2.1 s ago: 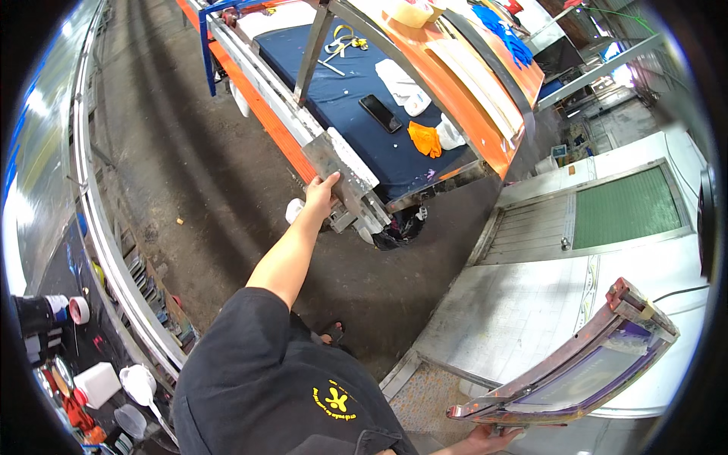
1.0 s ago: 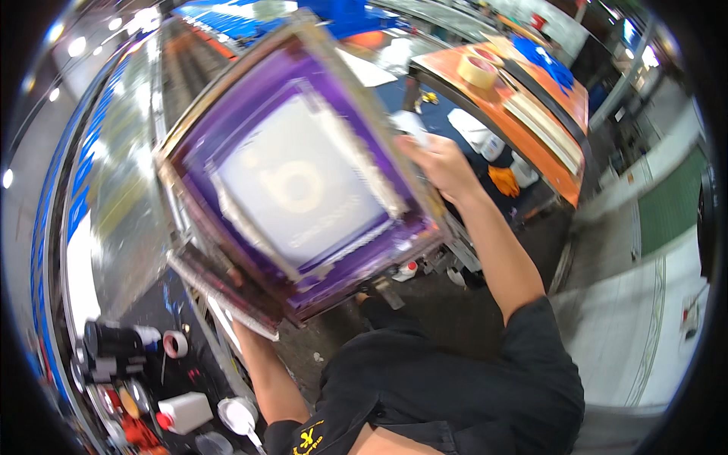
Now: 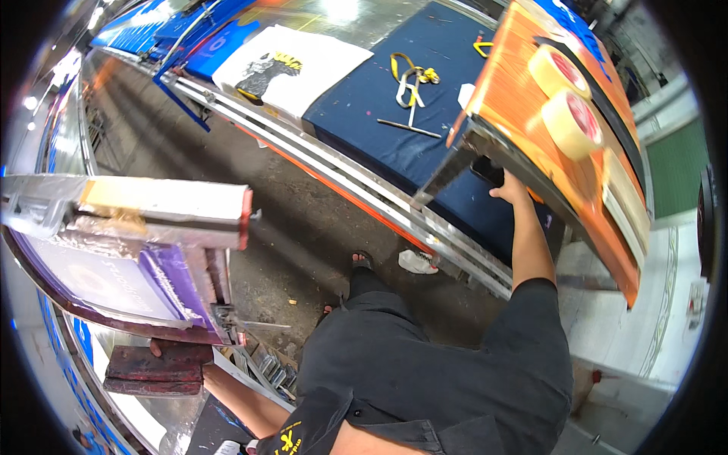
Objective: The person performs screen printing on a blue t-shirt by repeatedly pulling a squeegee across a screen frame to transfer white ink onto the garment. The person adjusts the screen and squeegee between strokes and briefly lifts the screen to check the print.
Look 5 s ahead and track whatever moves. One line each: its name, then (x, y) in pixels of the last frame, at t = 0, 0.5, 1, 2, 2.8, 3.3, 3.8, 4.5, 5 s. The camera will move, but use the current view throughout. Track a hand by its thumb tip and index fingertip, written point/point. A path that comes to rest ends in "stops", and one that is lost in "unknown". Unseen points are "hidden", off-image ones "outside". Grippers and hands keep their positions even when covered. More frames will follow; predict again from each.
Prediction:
purple screen printing frame: (119, 262) (96, 288) (99, 255) (215, 68) (273, 63) (278, 72) (280, 79) (267, 54) (267, 54)
ink-stained squeegee: (157, 369) (158, 367) (133, 332) (128, 131) (232, 52) (228, 57) (278, 41) (301, 38) (270, 65)
left hand: (156, 339)/(154, 328) (157, 346)/(154, 333) (133, 308)/(134, 289) (134, 118)/(141, 122) (228, 42)/(244, 51) (218, 45)/(234, 55) (263, 44)/(271, 37) (286, 38)/(287, 33) (259, 66)/(261, 61)
right hand: (496, 188)/(504, 160) (483, 184)/(492, 170) (499, 208)/(508, 211) (255, 5)/(251, 14) (328, 68)/(332, 71) (319, 77)/(325, 80) (317, 84)/(327, 85) (306, 36)/(318, 27) (281, 70)/(284, 62)

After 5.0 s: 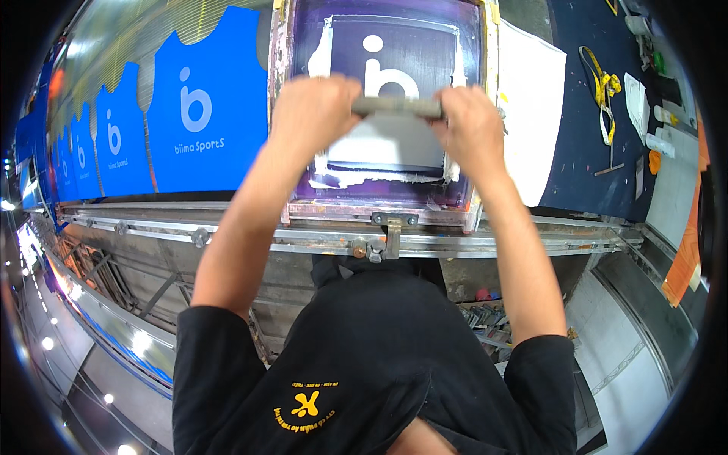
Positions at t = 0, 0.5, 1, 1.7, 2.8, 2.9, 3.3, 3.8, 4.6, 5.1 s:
purple screen printing frame: (387, 91) (387, 91) (387, 91) (387, 91) (385, 106) (380, 113) (239, 102) (217, 102) (205, 109) (205, 109)
ink-stained squeegee: (392, 107) (396, 100) (399, 41) (396, 180) (388, 203) (390, 203) (249, 193) (192, 113) (203, 46) (203, 200)
left hand: (357, 112)/(350, 98) (358, 109)/(344, 97) (364, 50)/(350, 38) (359, 193)/(372, 175) (347, 219)/(370, 197) (348, 225)/(366, 201) (224, 210)/(230, 188) (169, 130)/(174, 120) (191, 63)/(186, 54) (187, 217)/(187, 199)
right hand: (433, 117)/(441, 104) (431, 118)/(451, 107) (427, 54)/(447, 46) (508, 117)/(521, 114) (513, 99)/(517, 88) (524, 96)/(527, 83) (374, 89)/(381, 78) (294, 98)/(308, 88) (213, 54)/(229, 38) (233, 218)/(219, 199)

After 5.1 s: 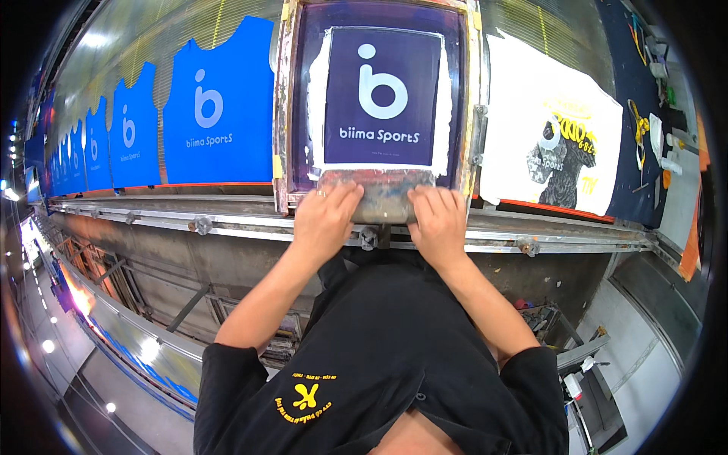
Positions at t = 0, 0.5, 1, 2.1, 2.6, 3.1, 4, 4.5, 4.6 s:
purple screen printing frame: (381, 100) (381, 100) (381, 100) (381, 100) (381, 100) (382, 93) (246, 97) (237, 105) (239, 105)
ink-stained squeegee: (379, 196) (396, 29) (382, 154) (396, 161) (400, 82) (401, 29) (246, 180) (211, 88) (218, 54)
left hand: (346, 214)/(359, 192) (371, 45)/(355, 30) (353, 162)/(349, 148) (377, 175)/(358, 159) (376, 100)/(364, 78) (376, 41)/(371, 30) (224, 196)/(228, 176) (195, 101)/(191, 94) (201, 71)/(196, 64)
right hand: (411, 218)/(413, 195) (420, 43)/(438, 33) (409, 164)/(417, 146) (410, 176)/(436, 164) (501, 107)/(507, 108) (501, 104)/(501, 109) (354, 86)/(359, 85) (304, 94)/(321, 90) (303, 98)/(321, 94)

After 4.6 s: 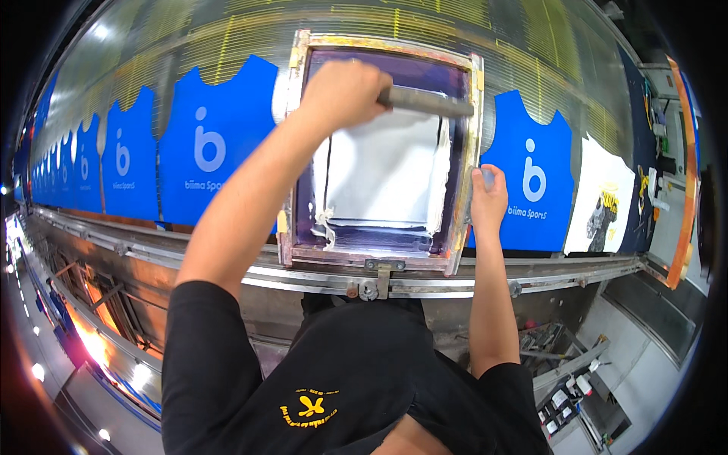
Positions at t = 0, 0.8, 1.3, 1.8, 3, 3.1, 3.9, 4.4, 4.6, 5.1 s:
purple screen printing frame: (383, 154) (382, 155) (382, 155) (382, 155) (382, 155) (382, 155) (387, 153) (383, 156) (344, 147) (231, 147)
ink-stained squeegee: (416, 101) (382, 218) (390, 236) (403, 102) (375, 223) (374, 221) (409, 80) (378, 253) (338, 247) (208, 224)
left hand: (385, 109)/(373, 96) (357, 218)/(362, 207) (358, 241)/(359, 224) (383, 114)/(365, 101) (362, 238)/(344, 223) (360, 238)/(344, 220) (394, 93)/(380, 77) (344, 257)/(357, 246) (303, 247)/(313, 236) (190, 229)/(190, 216)
right hand: (476, 172)/(482, 169) (405, 226)/(410, 212) (413, 248)/(423, 229) (414, 122)/(433, 108) (389, 240)/(411, 228) (387, 239)/(411, 226) (487, 162)/(484, 166) (499, 149)/(497, 148) (466, 142)/(465, 140) (308, 142)/(321, 140)

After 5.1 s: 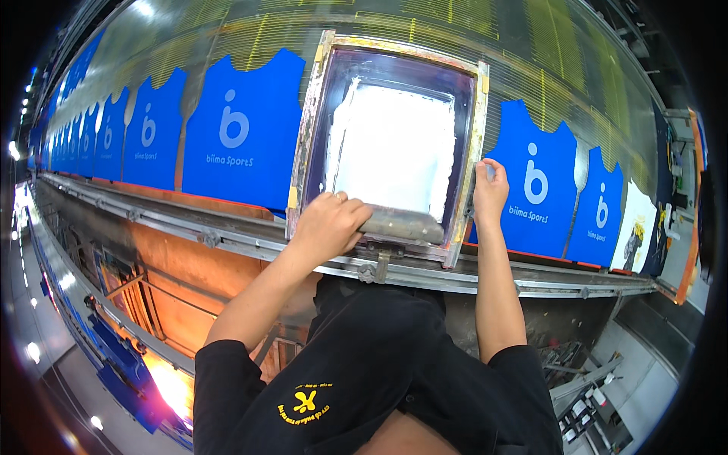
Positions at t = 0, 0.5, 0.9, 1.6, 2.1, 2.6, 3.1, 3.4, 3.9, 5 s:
ink-stained squeegee: (389, 224) (423, 77) (419, 70) (380, 251) (416, 70) (389, 208) (416, 73) (389, 204) (398, 205) (381, 228)
left hand: (356, 227)/(366, 212) (400, 83)/(393, 70) (401, 84)/(391, 69) (350, 260)/(368, 237) (400, 89)/(387, 69) (370, 207)/(362, 194) (396, 87)/(381, 72) (367, 206)/(361, 194) (390, 223)/(376, 200) (357, 245)/(368, 216)
right hand: (481, 163)/(485, 162) (482, 169)/(489, 170) (432, 85)/(446, 73) (406, 270)/(406, 252) (429, 90)/(448, 80) (407, 213)/(423, 201) (426, 91)/(450, 86) (411, 215)/(422, 199) (416, 217)/(441, 211) (495, 151)/(495, 152)

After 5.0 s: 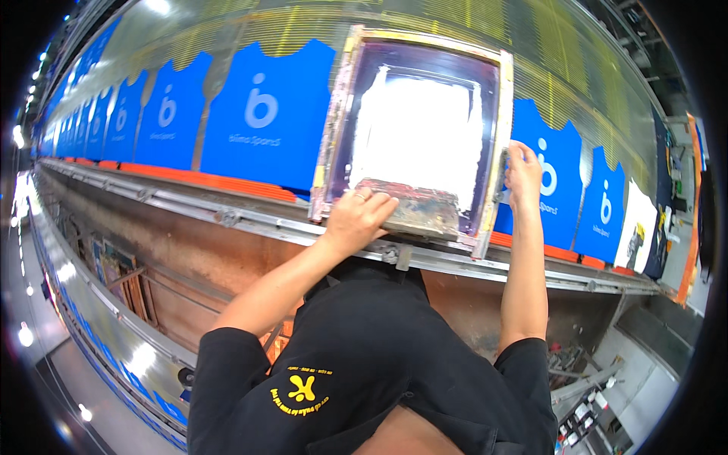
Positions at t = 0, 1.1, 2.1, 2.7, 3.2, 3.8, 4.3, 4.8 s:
purple screen printing frame: (417, 136) (269, 115) stops
ink-stained squeegee: (407, 210) (204, 109) (294, 55) (267, 127) (247, 209) (285, 65) (271, 95) (260, 140)
left hand: (382, 228)/(396, 197) (205, 120)/(200, 126) (273, 63)/(271, 56) (252, 131)/(246, 126) (226, 215)/(234, 194) (271, 77)/(263, 66) (257, 107)/(248, 96) (250, 144)/(239, 134)
right hand: (511, 143)/(510, 145) (352, 119)/(364, 120) (334, 93)/(358, 82) (283, 134)/(288, 125) (278, 222)/(269, 200) (296, 78)/(311, 66) (283, 106)/(299, 95) (273, 147)/(284, 136)

